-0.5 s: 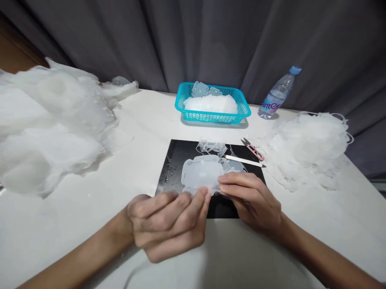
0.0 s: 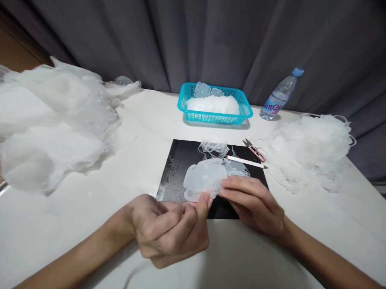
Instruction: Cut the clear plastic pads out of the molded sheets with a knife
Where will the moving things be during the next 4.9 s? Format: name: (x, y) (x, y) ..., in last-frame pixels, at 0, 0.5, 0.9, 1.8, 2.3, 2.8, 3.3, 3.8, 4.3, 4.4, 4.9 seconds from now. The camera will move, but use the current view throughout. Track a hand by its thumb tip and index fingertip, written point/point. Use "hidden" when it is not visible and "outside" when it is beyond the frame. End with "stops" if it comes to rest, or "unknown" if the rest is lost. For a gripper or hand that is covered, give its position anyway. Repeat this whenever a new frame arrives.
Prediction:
clear plastic pad: (203, 181) (207, 188) (206, 178) (206, 178) (205, 181) stops
right hand: (234, 200)/(223, 191) (229, 193)/(219, 190) (227, 183)/(225, 179) (221, 180)/(217, 173) (224, 178)/(222, 179) (222, 184)/(217, 180) (225, 183)/(225, 182) stops

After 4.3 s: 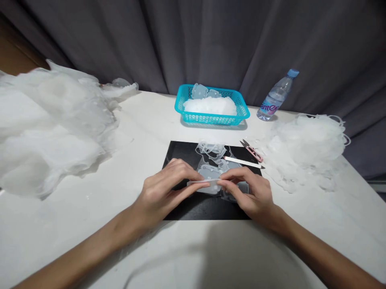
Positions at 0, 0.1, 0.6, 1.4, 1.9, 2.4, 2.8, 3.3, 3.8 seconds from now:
clear plastic pad: (204, 182) (204, 182) (203, 184) (198, 185) (200, 185) (201, 189) (197, 183) (194, 185) (196, 189)
pink thread snips: (252, 151) (252, 151) (252, 151) (252, 151) (252, 148) (260, 140) (220, 176) (219, 179) (215, 184)
left hand: (205, 186)/(204, 184) (205, 187)/(204, 184) (205, 188)/(205, 183) (204, 190)/(214, 185) (202, 190)/(213, 187) (203, 189)/(210, 186) (199, 181)/(205, 180) (196, 183)/(202, 180) (194, 185)/(203, 184)
right hand: (222, 183)/(220, 181) (221, 183)/(220, 181) (221, 183)/(221, 181) (219, 188)/(215, 184) (250, 148)/(250, 148) (264, 138)/(258, 143) (226, 181)/(211, 169) (227, 183)/(211, 173) (224, 187)/(207, 176)

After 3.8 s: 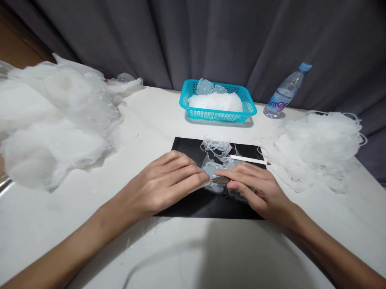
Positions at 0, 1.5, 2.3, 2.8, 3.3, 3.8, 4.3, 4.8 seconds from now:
clear plastic pad: (201, 185) (203, 187) (196, 171) (204, 175) (208, 179) (211, 180) stops
pink thread snips: (223, 181) (224, 178) (259, 141) (254, 143) stops
left hand: (199, 182)/(208, 181) (197, 184)/(209, 184) (206, 165)/(207, 166) (210, 170)/(206, 164) (211, 182)/(212, 181) (208, 184)/(214, 180) (210, 187)/(215, 183) (211, 186)/(213, 181)
right hand: (230, 185)/(213, 173) (232, 182)/(216, 177) (254, 143)/(254, 141) (250, 146)/(251, 138) (223, 181)/(217, 178) (226, 182)/(221, 180) (225, 183)/(219, 182) (224, 184)/(217, 181)

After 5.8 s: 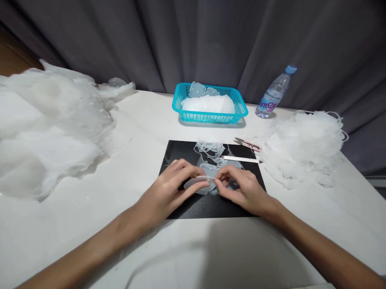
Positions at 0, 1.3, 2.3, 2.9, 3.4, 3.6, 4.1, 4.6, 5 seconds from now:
clear plastic pad: (200, 184) (205, 179) (219, 99) hidden hidden hidden hidden hidden hidden
clear molded plastic sheet: (216, 167) (216, 167) (211, 178) (218, 172) (215, 171) (211, 168) (211, 162) stops
white craft knife: (242, 159) (242, 159) (242, 159) (238, 157) (236, 150) (231, 141) (274, 163) (266, 189) (262, 199)
left hand: (202, 184)/(203, 180) (202, 181)/(204, 176) (200, 186)/(199, 177) (212, 198)/(221, 182) (212, 209)/(219, 194) (213, 210)/(217, 192) (216, 208)/(223, 183) (219, 212)/(226, 185) (216, 205)/(225, 187)
right hand: (217, 184)/(216, 183) (215, 181)/(211, 174) (220, 92)/(223, 89) (240, 162)/(244, 162) (229, 157)/(237, 159) (230, 148)/(233, 150) (258, 150)/(243, 156) (236, 185)/(233, 184) (234, 191)/(230, 190)

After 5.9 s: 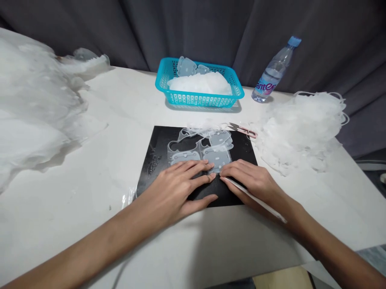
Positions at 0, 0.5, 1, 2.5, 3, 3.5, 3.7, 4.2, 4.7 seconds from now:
clear plastic pad: (217, 159) (217, 159) (217, 159) (212, 152) (214, 145) (210, 158) (210, 157) (209, 158) (212, 156)
clear molded plastic sheet: (202, 149) (202, 149) (202, 149) (201, 145) (201, 141) (196, 146) stops
white craft knife: (253, 197) (257, 192) (250, 201) (243, 194) (254, 196) (286, 198) (250, 190) (239, 188) (249, 187)
left hand: (215, 198)/(216, 177) (216, 202)/(217, 176) (216, 203)/(218, 176) (207, 174)/(203, 181) (202, 151)/(201, 171) (204, 160)/(210, 166) (205, 160)/(211, 166) (206, 164)/(209, 174) (209, 167)/(212, 172)
right hand: (227, 178)/(222, 180) (227, 181)/(222, 180) (225, 179)/(216, 176) (223, 162)/(217, 156) (220, 172)/(211, 161) (250, 158)/(235, 166) (235, 160)/(227, 166) (222, 171)/(218, 153) (227, 165)/(222, 150)

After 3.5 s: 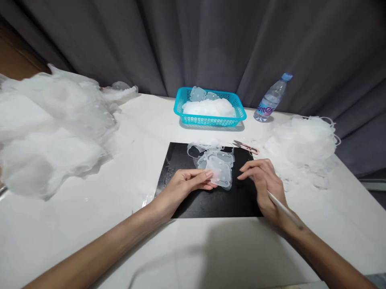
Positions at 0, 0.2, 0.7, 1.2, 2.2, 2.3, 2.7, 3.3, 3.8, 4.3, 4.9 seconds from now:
clear plastic pad: (219, 171) (219, 171) (218, 171) (220, 170) (213, 175) (214, 175) (212, 179) (213, 180) (211, 189) (213, 176) (207, 176)
clear molded plastic sheet: (207, 161) (206, 161) (205, 162) (206, 161) (209, 159) (208, 160) (213, 162) (215, 163) (214, 164) (208, 149) (214, 145)
white craft knife: (282, 208) (253, 201) (243, 199) (251, 198) (254, 204) (254, 203) (250, 193) (246, 196) (238, 176) (231, 158) (229, 140)
left hand: (214, 173)/(218, 178) (214, 172)/(219, 178) (216, 176)/(218, 185) (218, 178)/(220, 184) (221, 178)/(222, 180) (222, 179)/(223, 182) (222, 185)/(220, 189) (223, 181)/(225, 187) (218, 191)/(218, 191) (209, 173)/(216, 171) (207, 176)/(204, 184)
right hand: (253, 173)/(240, 179) (240, 174)/(233, 179) (228, 183)/(225, 167) (233, 177)/(228, 164) (230, 184)/(225, 164) (230, 184)/(226, 164) (233, 178)/(228, 168) (231, 179)/(223, 174) (219, 169)/(216, 163) (209, 169)/(226, 161) (217, 147)/(223, 149)

